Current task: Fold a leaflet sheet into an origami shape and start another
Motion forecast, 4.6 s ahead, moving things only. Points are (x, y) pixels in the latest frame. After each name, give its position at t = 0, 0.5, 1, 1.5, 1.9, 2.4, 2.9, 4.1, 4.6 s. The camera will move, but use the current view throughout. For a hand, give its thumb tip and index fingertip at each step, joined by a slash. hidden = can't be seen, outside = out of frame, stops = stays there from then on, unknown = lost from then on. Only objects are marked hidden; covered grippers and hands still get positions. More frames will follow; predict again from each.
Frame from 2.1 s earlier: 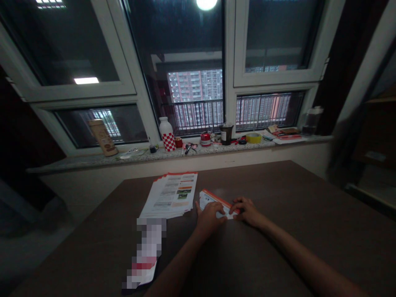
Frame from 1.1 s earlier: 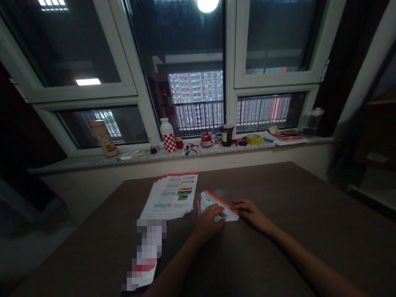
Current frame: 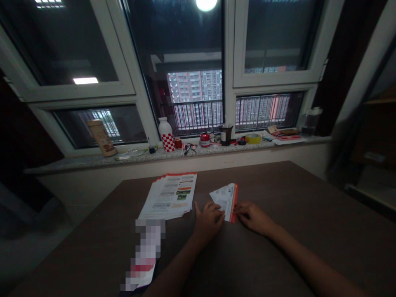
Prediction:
folded white leaflet with red stripe: (226, 200) (233, 203) (231, 205) (225, 206) (224, 206) (224, 206) (226, 209) stops
left hand: (224, 216)/(226, 215) (218, 216)/(221, 210) (216, 214)/(221, 212) (216, 218)/(216, 213) (214, 217)/(214, 216) (214, 217)/(214, 218) (214, 212)/(216, 212) (216, 216)/(216, 215) (208, 212)/(213, 208)
right hand: (240, 216)/(231, 216) (239, 221)/(229, 222) (249, 207)/(245, 207) (241, 213)/(239, 211) (240, 217)/(238, 213) (242, 211)/(241, 213) (241, 207)/(238, 208) (243, 208)/(239, 211) (243, 207)/(241, 210)

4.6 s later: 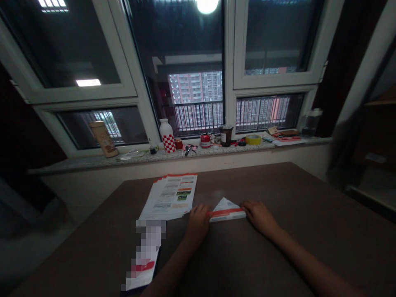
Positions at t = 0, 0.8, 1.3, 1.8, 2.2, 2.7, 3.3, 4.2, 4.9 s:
folded white leaflet with red stripe: (226, 211) (227, 210) (224, 209) (224, 211) (224, 215) stops
left hand: (208, 213)/(213, 208) (219, 221)/(223, 215) (219, 218)/(221, 220) (223, 222)/(227, 215) (228, 225)/(228, 213) (225, 223)/(224, 217) (225, 222)/(225, 211) stops
right hand: (244, 208)/(242, 211) (243, 208)/(240, 204) (238, 218)/(230, 212) (236, 216)/(228, 210) (235, 217)/(226, 211) (238, 214)/(230, 210) (239, 215)/(231, 212) (237, 219)/(227, 214) (236, 219)/(226, 214)

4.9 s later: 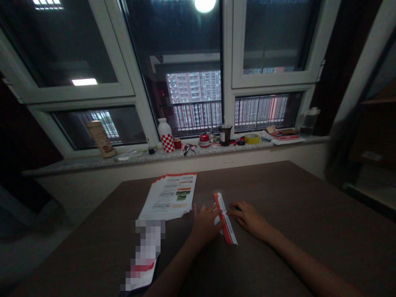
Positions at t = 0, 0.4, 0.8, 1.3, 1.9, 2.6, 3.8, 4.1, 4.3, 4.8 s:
folded white leaflet with red stripe: (222, 217) (221, 217) (221, 216) (221, 217) (222, 217) (223, 221) (225, 228) stops
right hand: (236, 218)/(225, 213) (235, 214)/(227, 212) (236, 217)/(226, 214) (236, 216)/(224, 212) (236, 215)/(225, 209) (238, 214)/(226, 207) (237, 215)/(226, 206) (235, 213)/(226, 204) (234, 212)/(226, 203) (234, 210)/(226, 201)

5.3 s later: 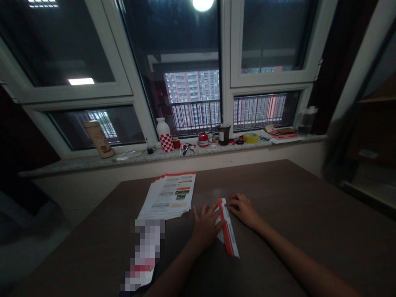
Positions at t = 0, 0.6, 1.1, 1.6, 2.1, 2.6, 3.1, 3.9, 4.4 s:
folded white leaflet with red stripe: (225, 226) (224, 226) (223, 223) (224, 224) (221, 210) stops
right hand: (230, 208)/(226, 206) (231, 221)/(226, 207) (228, 218)/(226, 211) (230, 226)/(228, 212) (228, 211)/(225, 205) (228, 221)/(225, 205) (228, 230)/(224, 206) unknown

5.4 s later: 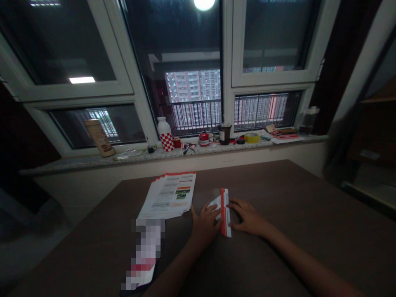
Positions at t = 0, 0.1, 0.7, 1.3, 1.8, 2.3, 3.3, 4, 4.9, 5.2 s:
folded white leaflet with red stripe: (222, 210) (222, 210) (221, 211) (222, 213) (222, 214) (222, 214) (224, 224) (224, 224) (225, 234) (225, 234)
left hand: (222, 218)/(223, 210) (222, 218)/(223, 210) (221, 219)/(223, 210) (223, 223)/(221, 215) (223, 224)/(221, 216) (223, 223)/(222, 218) (224, 225)/(224, 219) (224, 226)/(224, 219) (225, 227)/(225, 213) (224, 226)/(225, 213)
right hand: (230, 227)/(227, 207) (231, 230)/(227, 206) (233, 240)/(226, 206) (232, 224)/(231, 222) (232, 214)/(229, 213) (231, 210)/(228, 208) (232, 218)/(229, 217) (230, 211)/(227, 210) (229, 210)/(227, 209) (229, 208)/(225, 204)

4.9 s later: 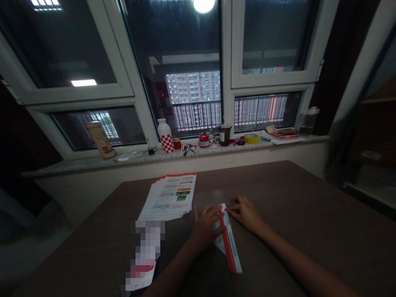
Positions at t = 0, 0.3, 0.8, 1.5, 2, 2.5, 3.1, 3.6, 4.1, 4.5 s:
folded white leaflet with red stripe: (226, 236) (226, 236) (226, 236) (225, 234) (224, 229) (224, 228) (222, 219) (221, 218) (221, 215) (221, 215)
left hand: (225, 229)/(225, 215) (225, 228)/(225, 215) (224, 227)/(225, 213) (225, 228)/(225, 212) (222, 221)/(223, 209) (224, 225)/(223, 214) (222, 221)/(224, 209) (221, 221)/(223, 210) (224, 228)/(223, 213) (224, 228)/(222, 211)
right hand: (229, 212)/(227, 211) (229, 210)/(225, 206) (230, 210)/(225, 203) (230, 219)/(227, 210) (228, 216)/(226, 211) (230, 222)/(226, 211) (229, 217)/(226, 213) (231, 225)/(226, 213) (229, 219)/(225, 214) (230, 225)/(226, 211)

